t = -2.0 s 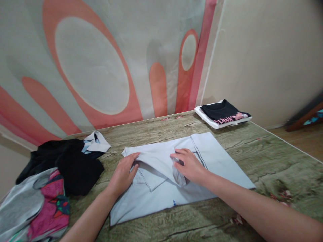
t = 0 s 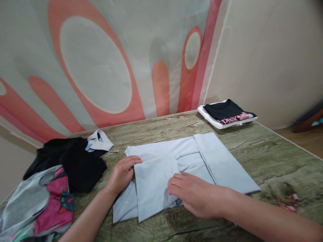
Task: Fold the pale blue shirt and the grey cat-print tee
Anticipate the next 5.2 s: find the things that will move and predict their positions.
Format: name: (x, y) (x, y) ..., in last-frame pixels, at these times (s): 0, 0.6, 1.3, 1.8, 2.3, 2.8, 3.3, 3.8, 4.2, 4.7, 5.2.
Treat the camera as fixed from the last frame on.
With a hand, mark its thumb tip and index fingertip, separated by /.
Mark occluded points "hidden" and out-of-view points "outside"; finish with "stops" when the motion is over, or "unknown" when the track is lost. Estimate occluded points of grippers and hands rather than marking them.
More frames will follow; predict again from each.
left hand: (134, 166)/(143, 163) (136, 171)/(148, 167) (165, 196)/(164, 190) (149, 173)/(147, 178) (159, 182)/(152, 188) (154, 184)/(153, 184) (147, 174)/(151, 172) (142, 164)/(143, 161) (142, 182)/(143, 182) (145, 177)/(146, 179) (137, 162)/(136, 162)
right hand: (183, 201)/(173, 199) (177, 191)/(170, 192) (172, 186)/(168, 186) (183, 162)/(177, 158) (183, 165)/(172, 160) (181, 164)/(172, 162) stops

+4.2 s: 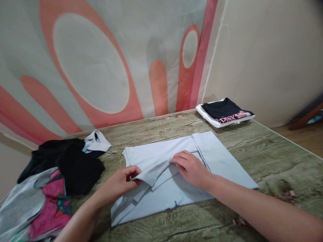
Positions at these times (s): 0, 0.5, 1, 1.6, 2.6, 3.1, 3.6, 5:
left hand: (141, 182)/(141, 182) (144, 178)/(145, 180) (135, 163)/(135, 162) (135, 164)/(133, 157) (139, 167)/(144, 162) (140, 167)/(147, 165) (142, 151)/(144, 153) (164, 162)/(162, 164)
right hand: (180, 165)/(170, 164) (180, 165)/(173, 165) (179, 165)/(171, 164) (179, 165)/(172, 164) (180, 164)/(170, 160) (180, 164)/(171, 161) (176, 163)/(172, 159) (174, 153)/(176, 155)

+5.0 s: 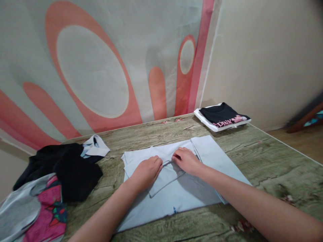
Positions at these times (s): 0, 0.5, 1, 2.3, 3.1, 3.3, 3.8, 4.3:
left hand: (162, 167)/(160, 169) (166, 173)/(170, 158) (160, 184)/(164, 165) (131, 170)/(126, 170) (140, 185)/(140, 185) (139, 185)/(140, 186) (138, 188)/(140, 187) (134, 186)/(138, 179)

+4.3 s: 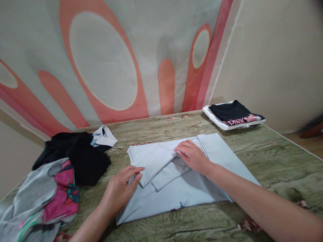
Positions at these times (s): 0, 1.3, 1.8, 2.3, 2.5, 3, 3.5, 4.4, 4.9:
left hand: (142, 176)/(144, 170) (135, 164)/(132, 163) (137, 168)/(138, 162) (139, 171)/(140, 164) (138, 171)/(140, 165) (137, 181)/(140, 169) (148, 204)/(158, 186) (144, 185)/(152, 171) (144, 187)/(151, 171)
right hand: (180, 152)/(175, 153) (177, 156)/(178, 157) (177, 156)/(173, 153) (176, 159)/(170, 157) (175, 160)/(170, 157) (175, 161)/(171, 151) (175, 175)/(168, 162) (179, 195)/(174, 187) (185, 200)/(179, 197)

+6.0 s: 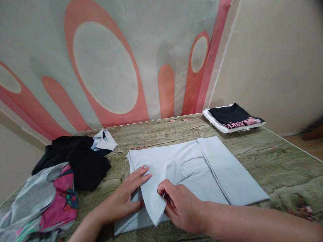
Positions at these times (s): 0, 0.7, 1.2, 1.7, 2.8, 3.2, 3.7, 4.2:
left hand: (142, 200)/(153, 176) (142, 188)/(153, 176) (147, 208)/(153, 177) (137, 176)/(138, 172) (133, 172)/(133, 168) (132, 171)/(132, 168) (134, 174)/(134, 172) (131, 177)/(133, 174)
right hand: (166, 209)/(161, 200) (163, 207)/(149, 200) (163, 214)/(147, 210) (167, 209)/(159, 216) (166, 197)/(158, 199) (166, 200)/(157, 198) (165, 199)/(156, 194) (166, 198)/(158, 199)

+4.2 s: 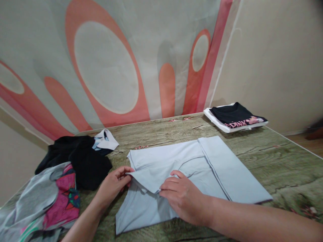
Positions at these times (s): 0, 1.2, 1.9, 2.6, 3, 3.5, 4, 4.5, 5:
left hand: (132, 177)/(134, 174) (151, 205)/(150, 206) (149, 201)/(153, 175) (140, 168)/(140, 159) (142, 165)/(144, 162) (142, 167)/(144, 165) (142, 168)/(145, 166) (141, 170)/(145, 173) (162, 190)/(163, 167)
right hand: (168, 198)/(159, 199) (191, 206)/(190, 201) (172, 180)/(170, 181) (183, 156)/(180, 146) (181, 161)/(176, 152) (186, 180)/(182, 172) (188, 175)/(182, 174) (192, 182)/(189, 185) (180, 203)/(171, 174)

